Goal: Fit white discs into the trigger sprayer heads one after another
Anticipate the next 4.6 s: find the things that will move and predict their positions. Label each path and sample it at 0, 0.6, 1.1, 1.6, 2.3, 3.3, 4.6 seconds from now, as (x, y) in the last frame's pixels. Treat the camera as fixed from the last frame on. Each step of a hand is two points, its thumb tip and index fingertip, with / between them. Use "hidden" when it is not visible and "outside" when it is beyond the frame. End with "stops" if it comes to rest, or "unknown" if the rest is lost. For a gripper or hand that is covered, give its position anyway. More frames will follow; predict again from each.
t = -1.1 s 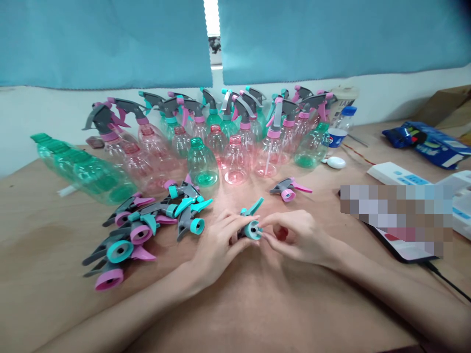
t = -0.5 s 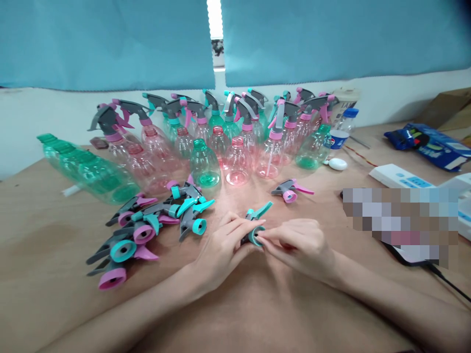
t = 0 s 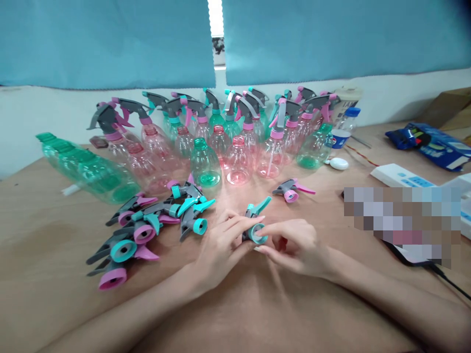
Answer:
teal and gray trigger sprayer head: (252, 227) (248, 227) (250, 226) (254, 233) (272, 219) (270, 230) (305, 202)
teal and gray trigger sprayer head: (191, 220) (191, 220) (191, 220) (191, 220) (191, 220) (191, 220) (210, 231)
left hand: (259, 241)/(266, 221) (255, 237)/(261, 223) (257, 239)/(262, 224) (258, 248)/(250, 244) (253, 239)/(257, 232) (261, 256)/(266, 238) (216, 238)/(223, 228)
right hand: (263, 250)/(260, 238) (261, 248)/(257, 231) (262, 252)/(265, 231) (254, 265)/(258, 233) (266, 229)/(265, 219) (264, 236)/(268, 233) (242, 228)/(243, 220)

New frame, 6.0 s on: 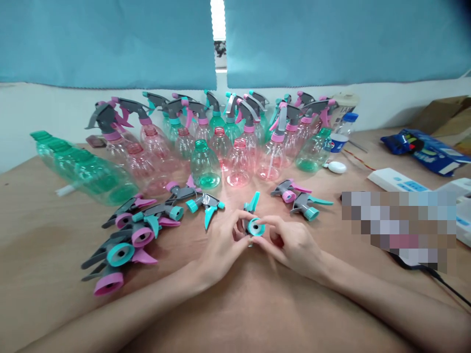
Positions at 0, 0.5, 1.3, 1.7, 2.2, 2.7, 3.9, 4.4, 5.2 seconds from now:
left hand: (252, 235)/(255, 224) (261, 239)/(260, 228) (258, 242)/(262, 231) (256, 242)/(262, 229) (257, 240)/(258, 226) (261, 240)/(256, 228) (259, 241)/(263, 226) (258, 240)/(262, 226) (255, 237)/(262, 224)
right hand: (258, 238)/(257, 226) (262, 236)/(259, 231) (267, 236)/(259, 234) (267, 233)/(259, 234) (281, 226)/(272, 229) (268, 237)/(264, 236) (271, 234)/(264, 231) stops

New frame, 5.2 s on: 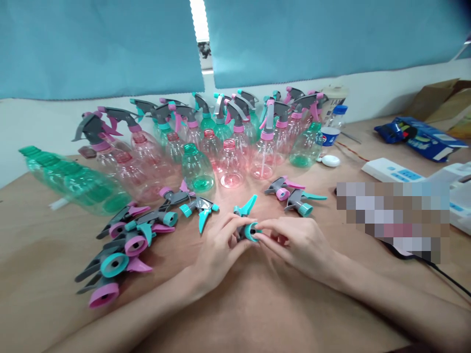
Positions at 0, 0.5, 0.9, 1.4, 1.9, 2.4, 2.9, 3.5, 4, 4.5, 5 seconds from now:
teal and gray trigger sprayer head: (247, 227) (246, 229) (246, 225) (247, 228) (248, 225) (251, 229) (270, 226) (325, 227) (311, 212) (304, 210) (309, 216)
left hand: (250, 238)/(256, 224) (250, 238)/(254, 225) (250, 236)/(254, 222) (252, 238)/(257, 223) (252, 237)/(257, 221) (254, 243)/(254, 230) (257, 247)/(259, 229) (241, 244)/(247, 239) (194, 226)/(207, 217) (212, 230)/(221, 227) (200, 242)/(211, 234)
right hand: (261, 235)/(256, 230) (260, 237)/(253, 235) (261, 232)/(255, 228) (260, 235)/(257, 241) (261, 234)/(254, 232) (249, 254)/(253, 225) (270, 242)/(273, 229) (328, 246)/(337, 238) (302, 220)/(323, 220) (303, 222)/(317, 221) (268, 235)/(272, 224)

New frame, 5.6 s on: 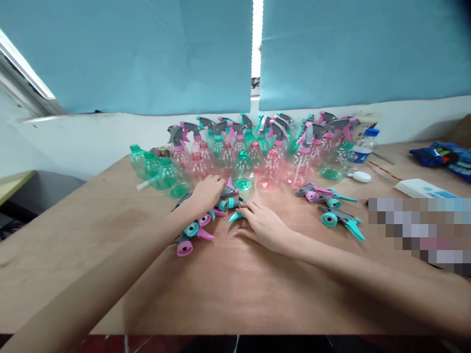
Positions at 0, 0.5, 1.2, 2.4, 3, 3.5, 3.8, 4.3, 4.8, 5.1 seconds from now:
pink and gray trigger sprayer head: (226, 190) (228, 190) (253, 205) (285, 220) stops
left hand: (222, 190)/(224, 188) (233, 196)/(224, 192) (265, 214)/(253, 206) (289, 231)/(286, 220) (291, 231)/(292, 218) (291, 233)/(296, 221) (292, 233)/(296, 222) (294, 234)/(297, 224) (291, 231)/(297, 222) (291, 235)/(297, 224)
right hand: (235, 234)/(236, 215) (240, 221)/(239, 208) (280, 216)/(279, 218) (292, 250)/(293, 220) (292, 241)/(290, 219) (293, 239)/(293, 224) (293, 239)/(292, 224) (297, 226)/(293, 225) (299, 225)/(290, 224) (300, 226)/(291, 227)

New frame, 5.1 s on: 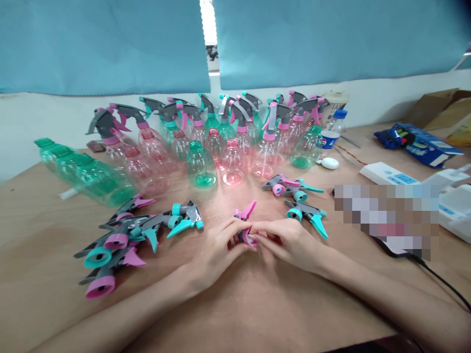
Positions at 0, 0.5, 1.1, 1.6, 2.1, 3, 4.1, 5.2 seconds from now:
left hand: (250, 245)/(257, 232) (256, 251)/(258, 237) (252, 243)/(256, 224) (248, 240)/(252, 223) (251, 242)/(252, 224) (253, 245)/(258, 225) (253, 243)/(256, 227) (255, 245)/(256, 232)
right hand: (257, 237)/(249, 238) (261, 237)/(254, 244) (268, 232)/(263, 233) (258, 242)/(257, 240) (260, 240)/(258, 242) (262, 241)/(255, 236) (263, 235)/(259, 229) (258, 240)/(254, 239)

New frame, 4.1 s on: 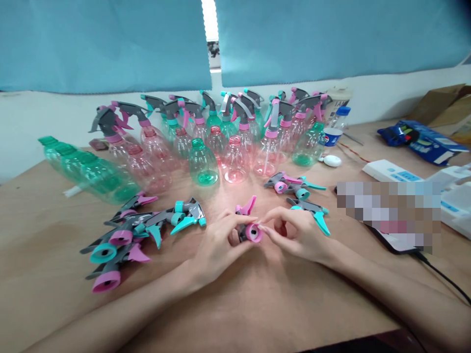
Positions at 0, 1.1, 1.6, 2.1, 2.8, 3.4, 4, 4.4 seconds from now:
pink and gray trigger sprayer head: (249, 229) (247, 232) (247, 231) (249, 228) (295, 186) (324, 200) (317, 205) (311, 209)
left hand: (255, 240)/(258, 224) (258, 242)/(259, 228) (256, 242)/(259, 226) (253, 240)/(248, 229) (243, 230)/(242, 225) (243, 226)/(245, 226) (243, 239)/(248, 241) (172, 241)/(177, 233)
right hand: (266, 231)/(262, 226) (260, 237)/(257, 235) (260, 235)/(260, 238) (249, 255)/(257, 223) (288, 192)/(291, 184) (319, 206)/(324, 199) (278, 207)/(274, 209) (210, 245)/(207, 224)

